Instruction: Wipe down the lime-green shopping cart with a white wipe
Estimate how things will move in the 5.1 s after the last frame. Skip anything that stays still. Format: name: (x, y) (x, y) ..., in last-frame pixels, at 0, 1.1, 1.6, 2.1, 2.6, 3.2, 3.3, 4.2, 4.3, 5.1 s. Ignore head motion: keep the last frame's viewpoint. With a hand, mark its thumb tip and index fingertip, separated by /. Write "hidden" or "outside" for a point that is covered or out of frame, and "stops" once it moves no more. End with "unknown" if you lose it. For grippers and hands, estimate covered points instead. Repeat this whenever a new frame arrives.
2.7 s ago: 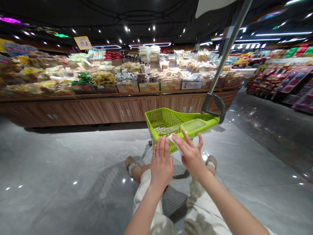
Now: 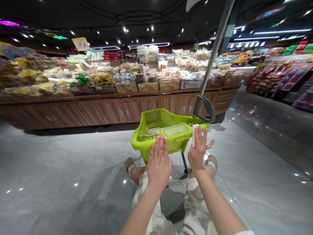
white wipe: (195, 132) (173, 134) (177, 134) (185, 132) (190, 131) (193, 131) (174, 134) (196, 129) (181, 131) (175, 134)
left hand: (167, 156)/(165, 138) (171, 153)/(168, 137) stops
right hand: (192, 147)/(193, 129) (181, 149)/(176, 135) (185, 148)/(179, 135) (190, 145)/(187, 131) (192, 145)/(190, 130) (191, 145)/(190, 129) (182, 149)/(177, 135) (194, 143)/(195, 127) (184, 147)/(182, 132) (181, 150)/(176, 137)

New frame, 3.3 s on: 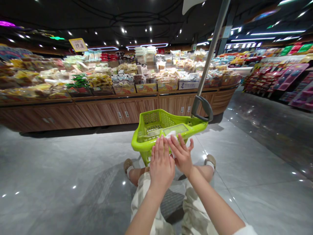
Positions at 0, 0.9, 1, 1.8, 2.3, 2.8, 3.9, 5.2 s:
white wipe: (172, 135) (194, 130) (179, 133) (172, 136) (172, 135) (197, 132) (195, 131) (194, 130)
right hand: (180, 150)/(174, 137) (192, 144)/(193, 129) (182, 149)/(179, 134) (179, 151)/(173, 139) (178, 151)/(174, 137) (194, 145)/(196, 130) (196, 145)/(196, 129) (196, 145)/(194, 128)

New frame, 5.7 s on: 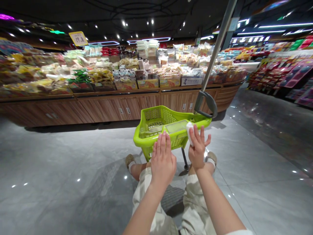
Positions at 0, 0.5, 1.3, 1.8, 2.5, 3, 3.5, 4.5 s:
white wipe: (189, 129) (181, 131) (197, 128) (194, 129) (178, 129) (190, 128) (185, 129) (182, 128)
right hand: (193, 144)/(190, 128) (188, 144)/(183, 131) (194, 143)/(196, 127) (193, 143)/(194, 128) (183, 146)/(179, 133) (189, 144)/(189, 129) (186, 145)/(185, 130) (185, 145)/(182, 131)

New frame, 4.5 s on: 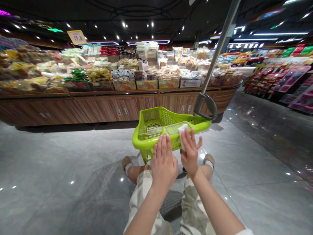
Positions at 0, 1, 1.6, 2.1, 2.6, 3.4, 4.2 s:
lime-green shopping cart: (163, 129) (164, 128) (164, 128) (163, 128) (159, 128) (152, 131) (151, 131)
white wipe: (182, 130) (189, 131) (172, 133) (176, 132) (190, 127) (179, 133) (174, 133)
left hand: (171, 155)/(169, 136) (172, 154)/(170, 136) (170, 154)/(169, 136) (168, 154)/(168, 136) (166, 143)/(165, 126) (168, 147)/(168, 130) (167, 147)/(168, 130)
right hand: (185, 147)/(183, 133) (188, 148)/(189, 133) (182, 149)/(175, 136) (186, 146)/(177, 133) (196, 139)/(188, 124) (189, 149)/(179, 130) (181, 152)/(172, 131)

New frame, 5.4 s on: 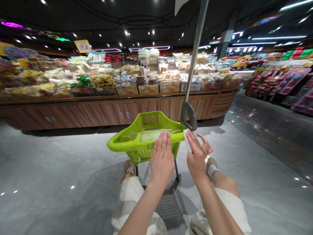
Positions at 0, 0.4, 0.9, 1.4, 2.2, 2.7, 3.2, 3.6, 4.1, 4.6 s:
white wipe: (186, 136) (188, 136) (189, 137) (188, 137) (177, 136) (183, 137) (185, 137) (183, 136) (188, 137) (189, 137)
right hand: (191, 152)/(183, 132) (194, 152)/(186, 133) (193, 153)/(187, 134) (192, 153)/(186, 134) (186, 153)/(177, 137) (190, 153)/(181, 137) (190, 154)/(182, 137) (189, 152)/(181, 136) (191, 152)/(185, 134) (191, 152)/(185, 134)

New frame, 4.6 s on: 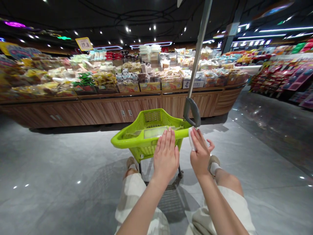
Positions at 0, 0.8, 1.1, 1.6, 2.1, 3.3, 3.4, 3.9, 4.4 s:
white wipe: (191, 134) (191, 134) (178, 132) (179, 133) (180, 134) (184, 136) (179, 135) (182, 135) (184, 135)
right hand: (194, 150)/(188, 131) (194, 149)/(188, 133) (184, 150)/(177, 136) (188, 150)/(179, 136) (187, 150)/(180, 136) (188, 152)/(182, 135) (185, 152)/(177, 137) (189, 151)/(181, 135) (190, 151)/(184, 134)

